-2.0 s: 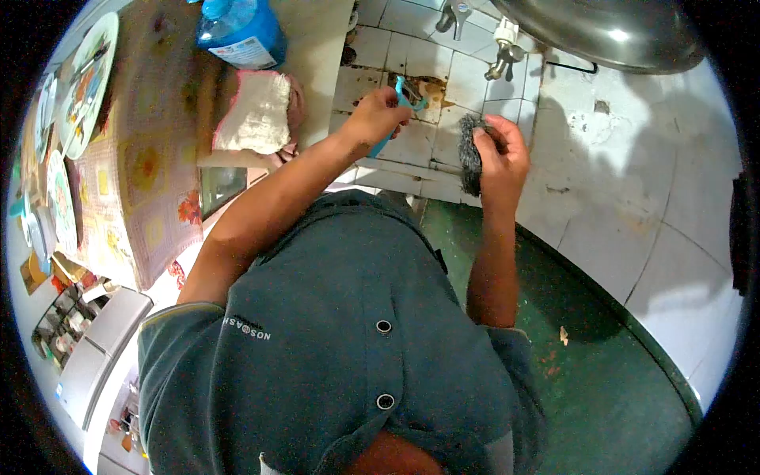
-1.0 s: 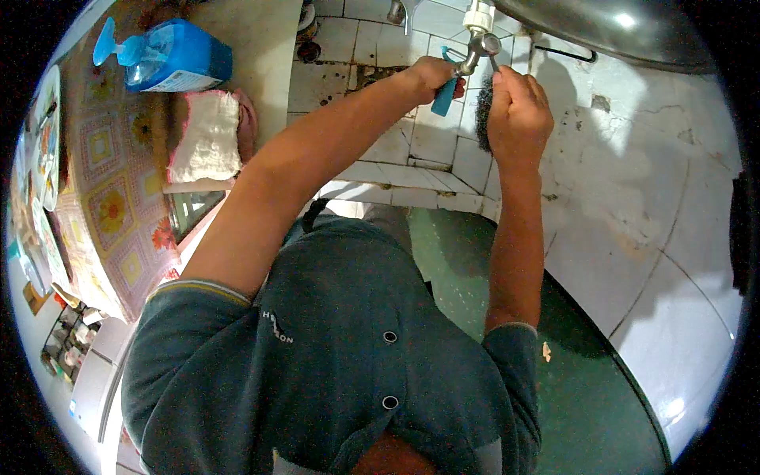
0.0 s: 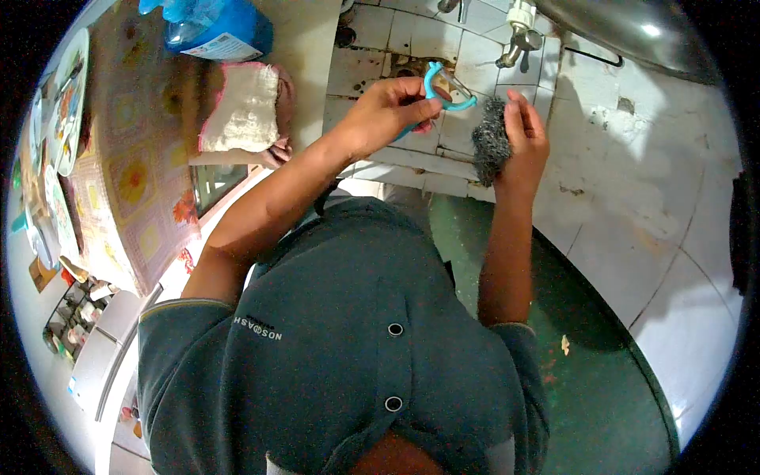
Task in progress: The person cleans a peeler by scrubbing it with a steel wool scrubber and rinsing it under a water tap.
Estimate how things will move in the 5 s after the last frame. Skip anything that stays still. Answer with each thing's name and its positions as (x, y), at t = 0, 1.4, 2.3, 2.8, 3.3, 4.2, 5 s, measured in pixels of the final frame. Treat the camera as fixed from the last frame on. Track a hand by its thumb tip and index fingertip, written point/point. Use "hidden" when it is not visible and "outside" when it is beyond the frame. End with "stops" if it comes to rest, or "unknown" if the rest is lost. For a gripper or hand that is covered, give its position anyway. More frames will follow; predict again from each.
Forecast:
turquoise vegetable peeler: (436, 97) (403, 137) (370, 158) (360, 163) (367, 176) (364, 184) (371, 189)
steel wool scrubber: (490, 140) (470, 173) (456, 193) (482, 187) (420, 201) (445, 211) (430, 213)
left hand: (439, 106)/(442, 110) (401, 155)/(411, 142) (384, 154)/(387, 160) (372, 168)/(374, 170) (371, 180)/(380, 177) (376, 186)/(383, 181) (386, 197)/(378, 181)
right hand: (509, 103)/(507, 94) (481, 132)/(472, 102) (461, 168)/(469, 115) (466, 164)/(488, 121) (403, 181)/(408, 152) (429, 192)/(430, 157) (402, 197)/(406, 177)

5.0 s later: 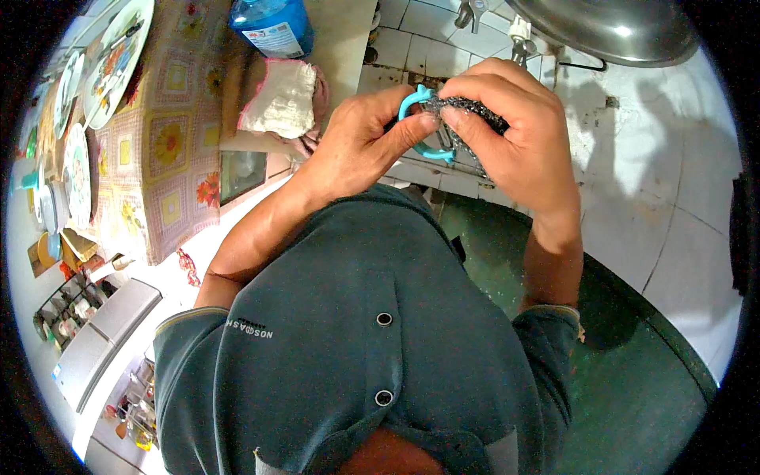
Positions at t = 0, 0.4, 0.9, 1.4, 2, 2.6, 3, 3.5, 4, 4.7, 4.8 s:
turquoise vegetable peeler: (419, 123) (424, 129) (423, 123) (428, 121) (429, 123) (428, 124) (422, 140) (416, 164) (410, 189) (413, 197) (412, 195)
steel wool scrubber: (470, 121) (471, 128) (469, 109) (501, 104) (474, 108) (505, 101) (536, 112) (475, 179) (475, 218) (472, 232) (472, 232)
left hand: (434, 121)/(422, 125) (437, 128)/(423, 125) (440, 127)/(425, 122) (440, 119)/(423, 129) (445, 118)/(436, 123) (441, 120)/(426, 135) (430, 131)/(416, 147) (429, 162)/(423, 162) (428, 189)/(415, 188) (429, 199)/(410, 197) (429, 199)/(412, 195)
right hand: (450, 111)/(453, 94) (461, 120)/(456, 105) (461, 104)/(457, 88) (486, 94)/(484, 81) (462, 102)/(458, 88) (486, 89)/(488, 74) (543, 72)/(536, 58) (444, 140)/(429, 130) (437, 170)/(422, 164) (439, 179)/(423, 177) (437, 178)/(423, 178)

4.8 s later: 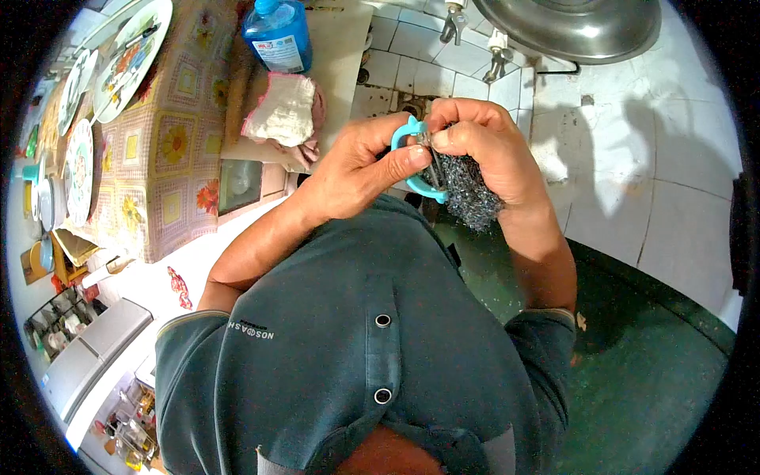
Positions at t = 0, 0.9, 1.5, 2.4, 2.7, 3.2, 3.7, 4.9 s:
turquoise vegetable peeler: (413, 160) (415, 157) (414, 148) (411, 134) (413, 132) (416, 122) (415, 114) (408, 116)
steel wool scrubber: (468, 185) (464, 180) (460, 173) (458, 161) (458, 157) (476, 143) (490, 153) (472, 177)
left hand: (429, 158)/(412, 164) (430, 154)/(418, 162) (427, 147)/(409, 152) (423, 137)/(410, 135) (426, 133)/(412, 130) (425, 116)/(416, 131) (425, 106)/(414, 122) (414, 105)/(412, 127)
right hand: (434, 138)/(422, 143) (433, 136)/(425, 138) (431, 130)/(424, 132) (432, 117)/(426, 115) (435, 112)/(428, 110) (467, 99)/(455, 97) (457, 144)/(461, 119) (458, 134)/(442, 131)

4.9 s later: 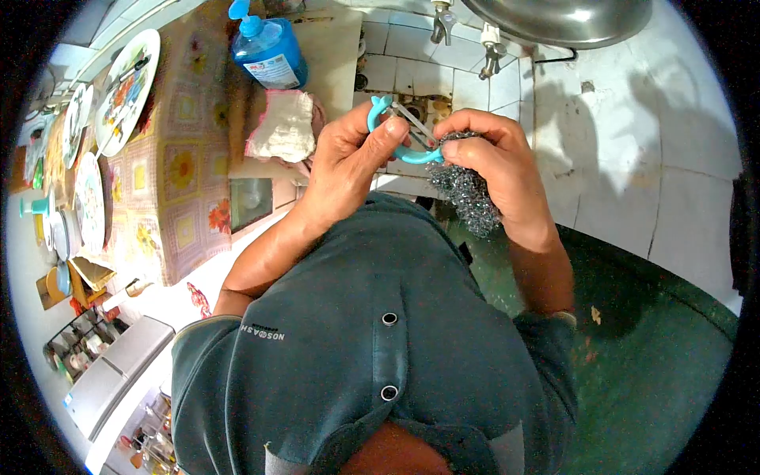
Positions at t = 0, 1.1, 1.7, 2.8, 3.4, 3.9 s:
turquoise vegetable peeler: (397, 134) (393, 138) (390, 143) (395, 137) (398, 124) (391, 113)
steel wool scrubber: (465, 190) (459, 192) (474, 185) (484, 158) (462, 162) (462, 144)
left hand: (400, 123)/(402, 143) (397, 129)/(395, 147) (388, 131)/(403, 151) (400, 131)/(391, 144) (405, 116)/(399, 130) (396, 105)/(395, 120)
right hand: (447, 148)/(432, 145) (442, 139)/(430, 144) (439, 171)/(453, 143) (449, 137)/(460, 136) (432, 131)/(437, 124) (423, 111)/(433, 109)

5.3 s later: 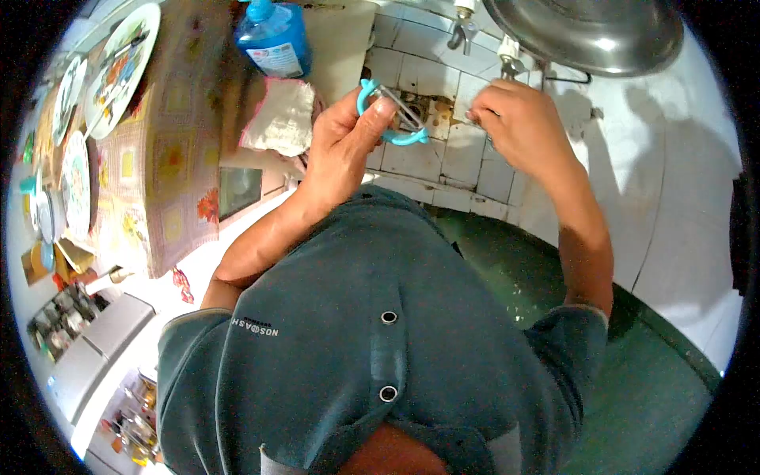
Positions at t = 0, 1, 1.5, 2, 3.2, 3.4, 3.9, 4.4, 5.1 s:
turquoise vegetable peeler: (385, 116) (381, 123) (393, 135) (391, 150) (397, 154) (397, 149) (396, 150) (399, 145) (398, 140)
steel wool scrubber: (492, 128) (510, 129) (509, 136) (433, 150) (441, 148) (463, 130) (470, 118) (473, 112) (483, 149)
left hand: (391, 106)/(396, 125) (382, 108)/(389, 129) (392, 116)/(402, 143) (399, 141)/(404, 154) (409, 144)/(402, 159) (404, 144)/(398, 158) (404, 147)/(392, 161) (405, 140)/(393, 154) (413, 136)/(397, 154)
right hand: (477, 111)/(485, 110) (486, 108)/(493, 104) (493, 93)/(492, 90) (411, 118)/(406, 106) (412, 121)/(425, 102) (440, 101)/(453, 87) (441, 104)/(455, 95) (440, 99)/(460, 93) (460, 133)/(481, 115)

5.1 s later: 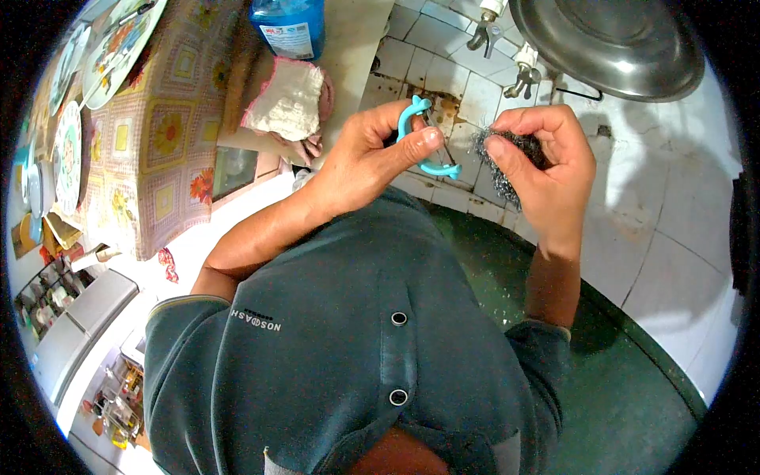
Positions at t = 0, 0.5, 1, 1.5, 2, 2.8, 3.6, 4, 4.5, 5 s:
turquoise vegetable peeler: (423, 140) (421, 125) (420, 121) (427, 122) (420, 120) (419, 125) (406, 118) (410, 114) (422, 124) (409, 131)
steel wool scrubber: (509, 162) (485, 150) (450, 152) (495, 151) (465, 127) (461, 140) (453, 133) (484, 147) (483, 168) (474, 178)
left hand: (440, 138)/(419, 154) (441, 127)/(424, 141) (442, 125)/(428, 138) (448, 136)/(425, 141) (434, 136)/(411, 127) (422, 143)/(413, 127) (412, 140)/(405, 126) (418, 131)/(412, 124) (428, 129)/(429, 136) (412, 131)/(420, 128)
right hand: (488, 142)/(511, 127) (488, 111)/(504, 99) (456, 143)/(451, 96) (490, 152)/(485, 117) (445, 125)/(455, 107) (445, 132)/(452, 118) (429, 120)/(437, 110) (472, 131)/(490, 117) (463, 148)/(479, 120) (447, 160)/(463, 130)

